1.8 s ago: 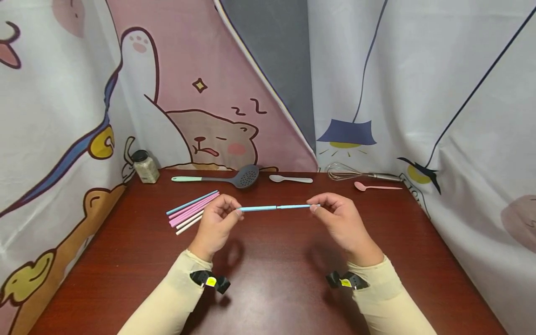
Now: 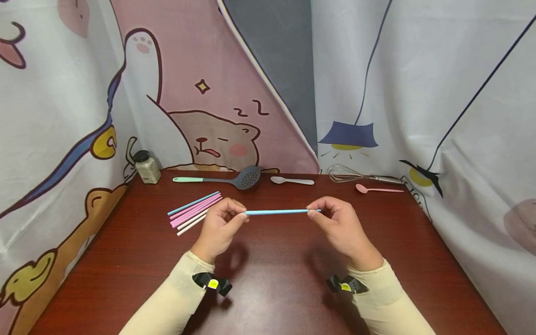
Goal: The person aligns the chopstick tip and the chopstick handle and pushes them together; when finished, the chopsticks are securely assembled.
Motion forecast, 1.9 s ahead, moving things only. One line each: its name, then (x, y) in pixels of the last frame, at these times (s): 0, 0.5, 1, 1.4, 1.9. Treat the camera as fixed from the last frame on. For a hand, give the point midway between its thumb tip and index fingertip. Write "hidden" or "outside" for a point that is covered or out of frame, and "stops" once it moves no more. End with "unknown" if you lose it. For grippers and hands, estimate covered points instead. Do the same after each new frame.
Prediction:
blue chopstick handle: (263, 212) (249, 205) (204, 192) (183, 194) (179, 200)
blue chopstick tip: (301, 211) (286, 203) (235, 184) (211, 183) (205, 193)
left hand: (251, 214) (238, 207) (195, 196) (174, 199) (171, 203)

